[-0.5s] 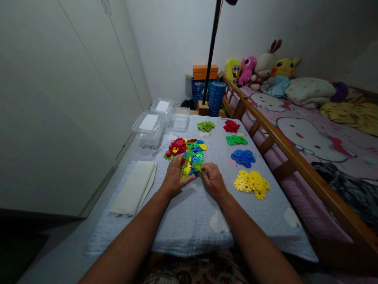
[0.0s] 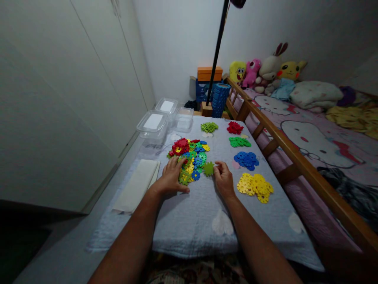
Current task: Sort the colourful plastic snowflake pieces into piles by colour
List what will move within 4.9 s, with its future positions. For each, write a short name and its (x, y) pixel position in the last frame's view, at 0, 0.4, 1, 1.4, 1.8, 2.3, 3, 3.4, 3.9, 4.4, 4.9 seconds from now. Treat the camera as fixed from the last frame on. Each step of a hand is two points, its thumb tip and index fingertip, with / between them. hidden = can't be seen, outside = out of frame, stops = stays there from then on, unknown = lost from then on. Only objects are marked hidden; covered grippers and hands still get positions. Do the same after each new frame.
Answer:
lime green gear piece: (209, 169) (209, 167) (213, 164) (214, 153) (214, 131) (213, 130) hidden hidden hidden hidden hidden
lime green ring piece: hidden hidden (193, 160) (193, 158) (193, 158) (193, 158) (193, 158) (203, 147) (211, 137) (211, 131) hidden
lime green square piece: (185, 178) (187, 173) (192, 167) (195, 176) stops
left hand: (186, 190)/(185, 160) (188, 182)/(187, 159) (193, 174)/(191, 156) (191, 168)/(188, 157) (189, 165)/(186, 157) (188, 165)/(185, 158) (190, 169)/(186, 158) (191, 170)/(187, 157) (191, 169)/(187, 159) (190, 168)/(187, 158) (187, 165)/(187, 158)
right hand: (215, 168)/(214, 164) (213, 170)/(214, 164) (217, 166)/(219, 162) (218, 155)/(221, 154) (216, 134)/(219, 132) (213, 131)/(216, 130) (193, 166)/(192, 158) (204, 150)/(202, 149) (214, 136)/(219, 135) (211, 133)/(215, 130) (209, 142)/(210, 139)

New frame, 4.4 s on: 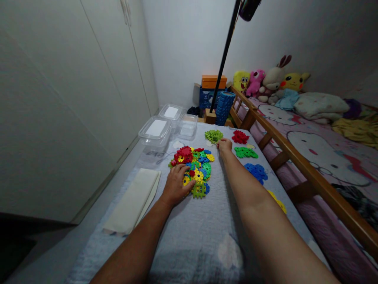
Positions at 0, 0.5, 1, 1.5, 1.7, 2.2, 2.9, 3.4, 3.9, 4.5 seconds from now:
lime green square piece: (199, 190) (199, 190) (199, 190) (199, 191) (204, 185) (218, 150) (218, 138) (217, 139) hidden hidden
left hand: (193, 180)/(191, 169) (190, 176)/(190, 169) (186, 176)/(186, 169) (192, 179)/(195, 173) (189, 177)/(192, 171) (180, 172)/(183, 168) (180, 170)/(183, 166) (178, 169)/(181, 166) (176, 169)/(179, 163) (194, 180)/(189, 165)
right hand: (216, 142)/(219, 138) (214, 152)/(215, 148) (202, 195)/(201, 183) (205, 192)/(207, 187) (208, 183)/(210, 181) (221, 153)/(226, 154) (221, 139)/(224, 138) (221, 142)/(221, 139) (200, 152)/(199, 147) (201, 160)/(201, 157)

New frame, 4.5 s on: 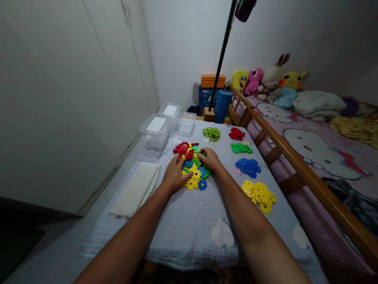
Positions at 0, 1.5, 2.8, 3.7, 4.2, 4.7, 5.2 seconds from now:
blue snowflake piece: hidden (216, 164) (233, 164) (240, 165) hidden hidden hidden
yellow snowflake piece: hidden (215, 161) (215, 161) (215, 161) (214, 162) (214, 163) (241, 175)
left hand: (191, 173)/(187, 159) (193, 151)/(192, 150) (213, 159)/(213, 156) (192, 181)/(186, 165) (197, 192)/(190, 167) stops
right hand: (199, 155)/(199, 152) (217, 171)/(215, 163) (235, 164)/(231, 162) (239, 162)/(236, 160) (216, 168)/(213, 163) (219, 166)/(216, 165) (242, 172)/(240, 172)

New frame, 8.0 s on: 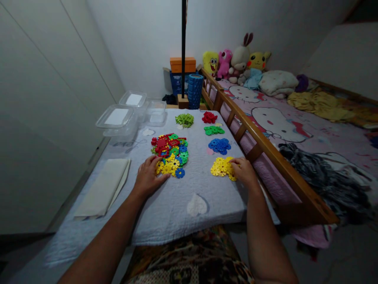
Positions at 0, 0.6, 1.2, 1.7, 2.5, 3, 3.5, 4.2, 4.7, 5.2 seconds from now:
green snowflake piece: (184, 158) (184, 158) (184, 159) (203, 140) (212, 130) hidden hidden hidden hidden hidden
green snowflake piece: hidden hidden hidden (183, 162) (183, 162) (183, 162) (185, 160) (205, 143) (219, 129) (219, 131)
right hand: (233, 163)/(228, 163) (202, 162)/(198, 159) (189, 162)/(185, 159) (205, 142)/(203, 140) (215, 130)/(215, 127) (200, 142)/(198, 141) (184, 166)/(182, 159) (204, 141)/(204, 140) (220, 127)/(221, 126) (218, 128)/(220, 126)

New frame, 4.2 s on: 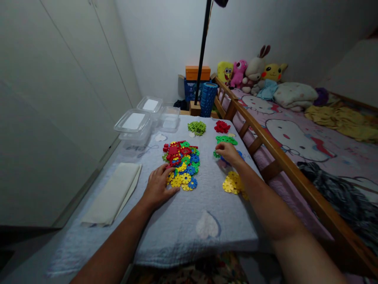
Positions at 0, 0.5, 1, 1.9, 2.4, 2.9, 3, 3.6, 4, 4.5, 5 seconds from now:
green snowflake piece: (217, 154) (232, 140) (231, 142) hidden hidden hidden hidden hidden hidden hidden hidden
blue snowflake piece: (195, 159) (195, 159) (195, 159) (195, 159) (197, 166) (235, 156) (234, 156) hidden hidden hidden hidden
green snowflake piece: hidden hidden hidden hidden hidden (195, 166) (195, 166) (195, 166) (194, 165) (197, 166) (227, 141)
right hand: (216, 152)/(216, 151) (233, 138)/(234, 137) (231, 139)/(233, 137) (191, 173)/(190, 166) (200, 165)/(201, 165) (236, 157)/(236, 155) (235, 157)/(234, 155) (211, 161)/(208, 159) (195, 167)/(193, 162) (199, 165)/(199, 164) (228, 139)/(230, 137)

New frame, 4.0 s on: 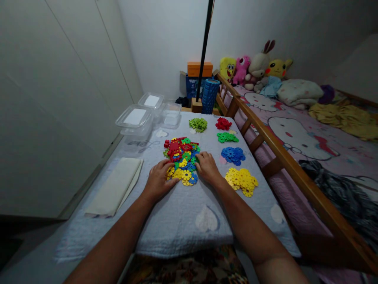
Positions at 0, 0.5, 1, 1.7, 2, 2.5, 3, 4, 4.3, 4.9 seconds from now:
green snowflake piece: (194, 161) (197, 162) (228, 137) (226, 138) hidden hidden hidden hidden hidden hidden
yellow snowflake piece: (187, 175) (187, 175) (187, 175) (187, 175) (187, 175) (188, 175) (209, 164) (240, 180) hidden hidden
right hand: (196, 163)/(193, 158) (199, 161)/(200, 160) (229, 136)/(232, 134) (228, 135)/(230, 133) (200, 165)/(201, 164) (189, 178)/(189, 173) (211, 165)/(211, 164) (236, 180)/(234, 179) (202, 182)/(200, 179) (195, 179)/(193, 176)

